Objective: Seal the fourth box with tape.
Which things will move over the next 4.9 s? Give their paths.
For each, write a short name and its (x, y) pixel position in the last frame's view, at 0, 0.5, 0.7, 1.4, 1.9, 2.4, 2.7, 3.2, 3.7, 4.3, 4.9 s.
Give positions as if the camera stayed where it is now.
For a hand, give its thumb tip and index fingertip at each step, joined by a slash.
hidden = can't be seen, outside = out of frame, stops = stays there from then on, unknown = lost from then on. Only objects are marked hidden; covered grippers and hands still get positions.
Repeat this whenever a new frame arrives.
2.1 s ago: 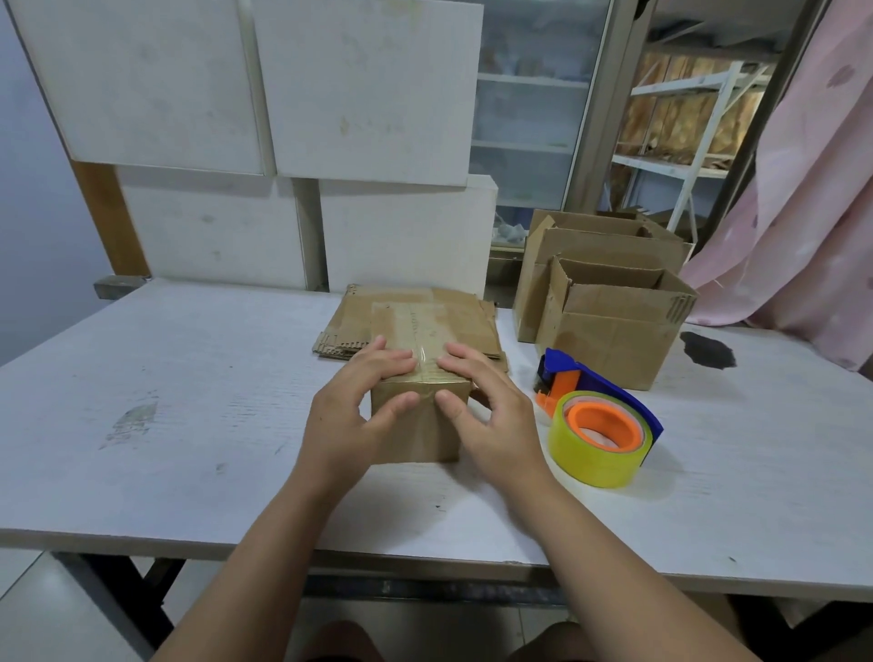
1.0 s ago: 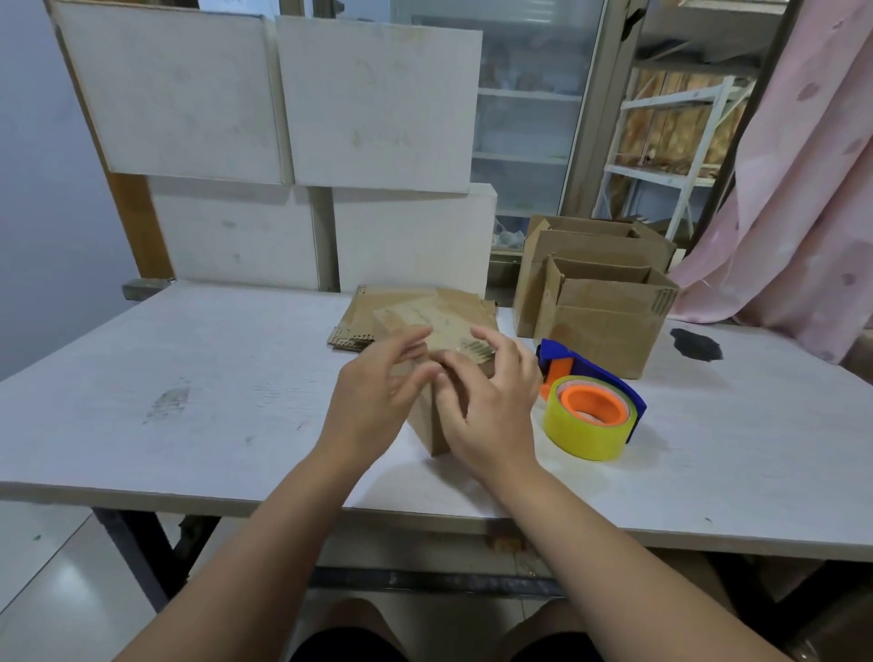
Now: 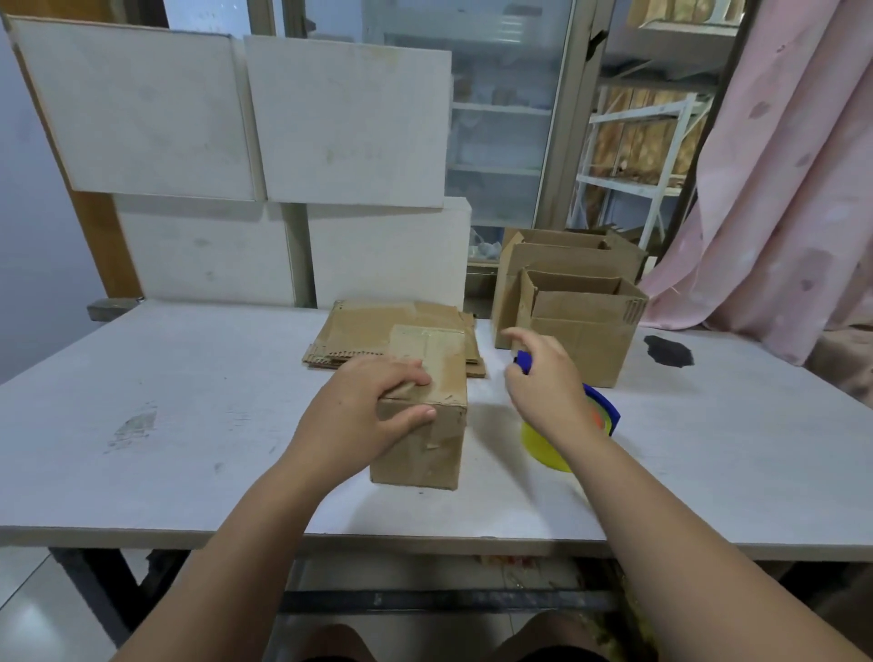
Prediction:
small brown cardboard box: (423, 407) (445, 389) (451, 386) (428, 395) stops
blue and orange tape dispenser with yellow roll: (570, 420) (556, 405) (543, 395) (518, 309) (465, 317) (462, 315) (471, 324) (469, 329) (462, 334) (445, 339) (446, 335)
left hand: (433, 406)/(434, 375) (456, 376)/(447, 358) (459, 367)/(450, 391) (434, 333)/(458, 339) (403, 316)/(409, 313) (394, 332)/(407, 334) (404, 341)/(411, 345) (404, 349)/(406, 351) (378, 361)/(393, 347) (369, 376)/(373, 358) (376, 373)/(378, 373)
right hand: (513, 364)/(503, 329) (572, 413)/(574, 413) (553, 410)/(536, 405) (522, 323)/(517, 294) (474, 325)/(457, 267) (476, 327)/(446, 257) (472, 339)/(450, 252) (452, 334)/(439, 250) (447, 343)/(433, 260) (427, 344)/(402, 266) (429, 341)/(413, 264)

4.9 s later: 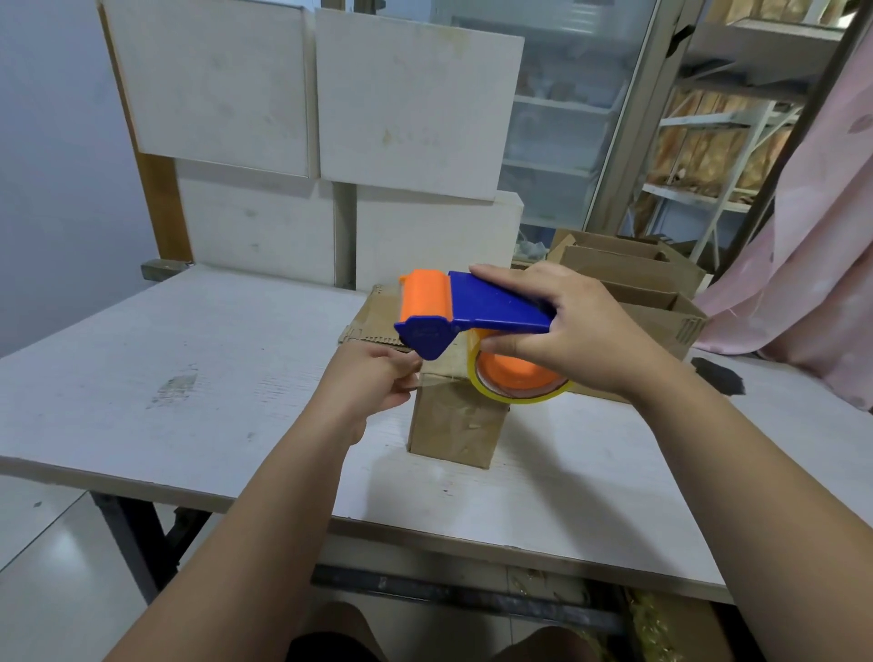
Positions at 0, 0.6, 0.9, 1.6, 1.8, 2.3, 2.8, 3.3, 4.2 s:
blue and orange tape dispenser with yellow roll: (499, 336) (497, 336) (486, 342) (485, 339) (488, 337) (507, 319) (536, 327) (556, 332) (576, 371)
left hand: (414, 364)/(417, 364) (409, 358)/(413, 350) (402, 376)/(409, 355) (400, 385)/(403, 353) (442, 354)/(455, 358) (447, 368)/(452, 354) (449, 378)/(452, 363) (454, 384)/(456, 368) (439, 393)/(452, 369)
right hand: (477, 339)/(470, 258) (476, 331)/(464, 255) (459, 339)/(444, 264) (450, 331)/(436, 267) (457, 328)/(444, 261) (496, 320)/(517, 241) (535, 318)/(529, 246) (554, 331)/(545, 256) (576, 375)/(578, 307)

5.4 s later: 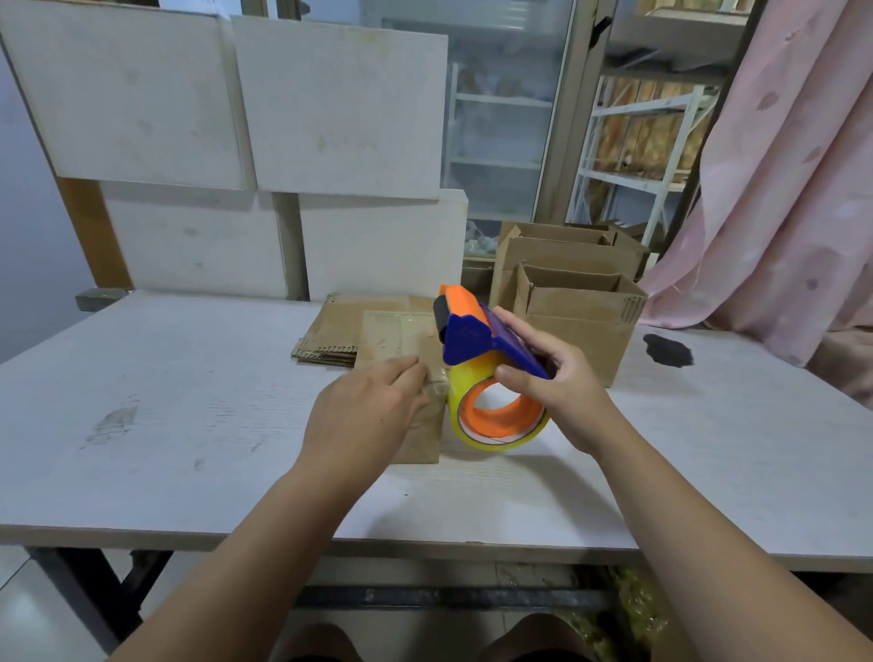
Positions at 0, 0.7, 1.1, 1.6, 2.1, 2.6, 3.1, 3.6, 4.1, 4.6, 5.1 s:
blue and orange tape dispenser with yellow roll: (492, 375) (494, 378) (508, 393) (544, 406) (559, 393) (577, 395) (574, 410) (558, 387) (536, 371) (544, 403) (569, 457)
left hand: (413, 407)/(413, 378) (411, 393)/(419, 363) (403, 399)/(420, 365) (410, 383)/(413, 364) (415, 382)/(416, 365) (412, 379)/(418, 366) (415, 378)/(420, 364) (435, 437)/(436, 351) (449, 421)/(443, 368) (465, 461)/(449, 416) (481, 442)/(456, 421)
right hand: (494, 376)/(492, 313) (494, 391)/(495, 318) (503, 404)/(504, 325) (534, 412)/(523, 337) (549, 394)/(540, 323) (559, 382)/(548, 329) (552, 408)/(529, 343) (513, 381)/(477, 341) (488, 368)/(466, 351) (504, 396)/(490, 390) (549, 429)/(559, 447)

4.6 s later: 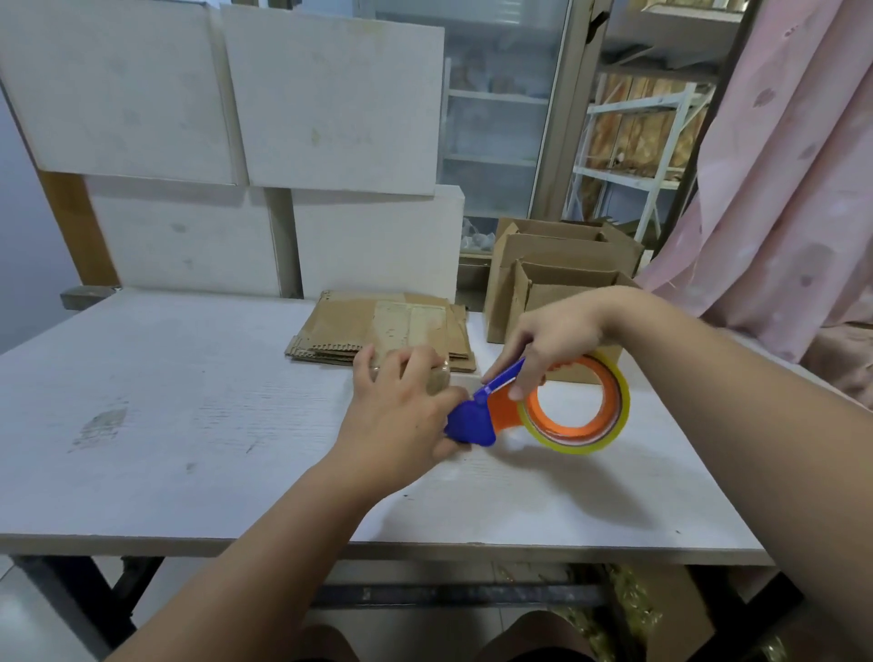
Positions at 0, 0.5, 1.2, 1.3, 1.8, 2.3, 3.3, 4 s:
blue and orange tape dispenser with yellow roll: (546, 403) (573, 458) (577, 423) (575, 419) (569, 426) (576, 420) stops
left hand: (465, 461)/(449, 416) (483, 443)/(456, 421) (457, 428)/(417, 448) (453, 446)/(432, 431) (403, 430)/(447, 382) (430, 384)/(469, 351) (330, 358)/(369, 336) (364, 382)/(386, 353)
right hand: (504, 395)/(490, 389) (552, 429)/(561, 446) (553, 392)/(541, 423) (564, 391)/(552, 417) (552, 392)/(574, 419) (484, 380)/(467, 337) (464, 375)/(432, 356) (441, 384)/(430, 359)

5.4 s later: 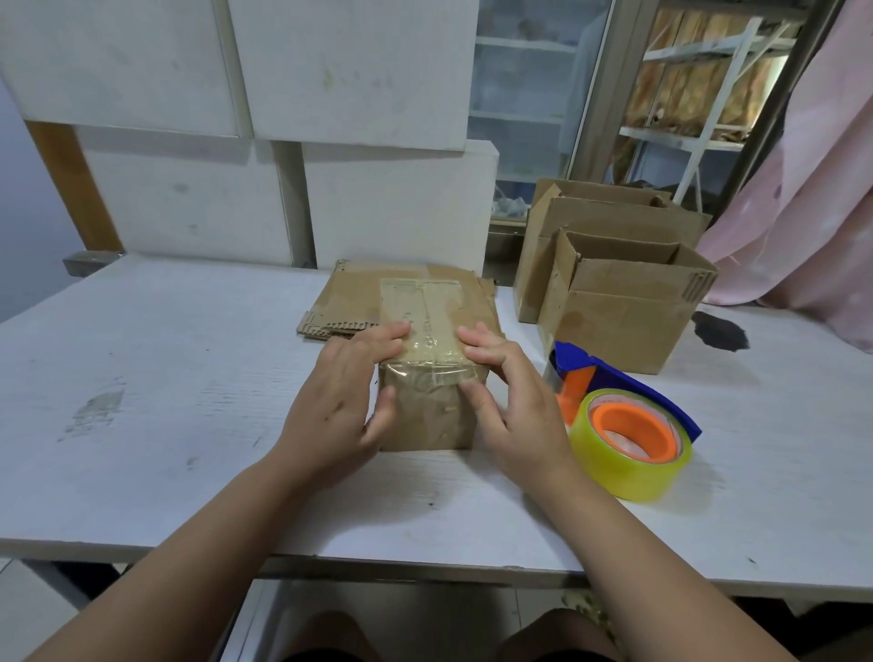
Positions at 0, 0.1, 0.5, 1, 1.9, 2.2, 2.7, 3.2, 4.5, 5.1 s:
small brown cardboard box: (427, 367) (427, 367) (429, 371) (429, 371) (427, 372) (428, 373) (431, 374) (442, 344) (439, 413) (435, 402)
left hand: (387, 382)/(404, 345) (389, 378)/(403, 344) (432, 306)/(425, 345) (432, 379)/(433, 329) (420, 365)/(430, 331) (401, 367)/(417, 325) (401, 374)/(417, 334) (385, 336)/(373, 293) (396, 414)/(401, 355) (394, 396)/(347, 314)
right hand: (466, 373)/(460, 351) (462, 371)/(459, 349) (474, 320)/(448, 313) (451, 367)/(437, 324) (471, 366)/(453, 335) (474, 367)/(455, 334) (472, 362)/(464, 334) (469, 405)/(494, 307) (486, 454)/(498, 396) (496, 400)/(553, 334)

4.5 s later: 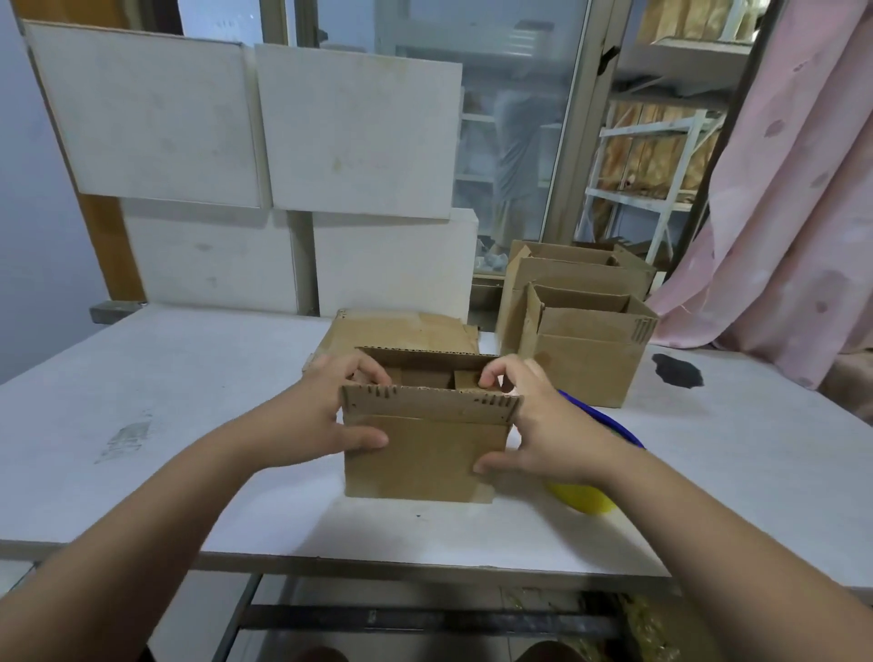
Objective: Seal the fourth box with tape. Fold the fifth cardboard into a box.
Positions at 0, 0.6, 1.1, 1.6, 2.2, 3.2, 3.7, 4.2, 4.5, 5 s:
small brown cardboard box: (424, 430) (421, 418) (505, 311) (755, 297) (741, 400) (715, 377) (703, 352) stops
left hand: (389, 432)/(394, 383) (388, 412)/(353, 348) (470, 341)/(418, 276) (722, 280)/(678, 279) (738, 379)/(726, 382) (636, 368)/(626, 311) (639, 366)/(641, 330) (577, 326)/(582, 291) (446, 349)/(448, 320) (322, 355)/(305, 352)
right hand: (463, 466)/(473, 417) (471, 419)/(515, 365) (535, 350)/(548, 322) (819, 303)/(868, 282) (778, 395)/(833, 395) (673, 398)/(695, 379) (648, 404)/(651, 390) (608, 312)/(605, 302) (484, 348)/(478, 326) (443, 391)/(456, 359)

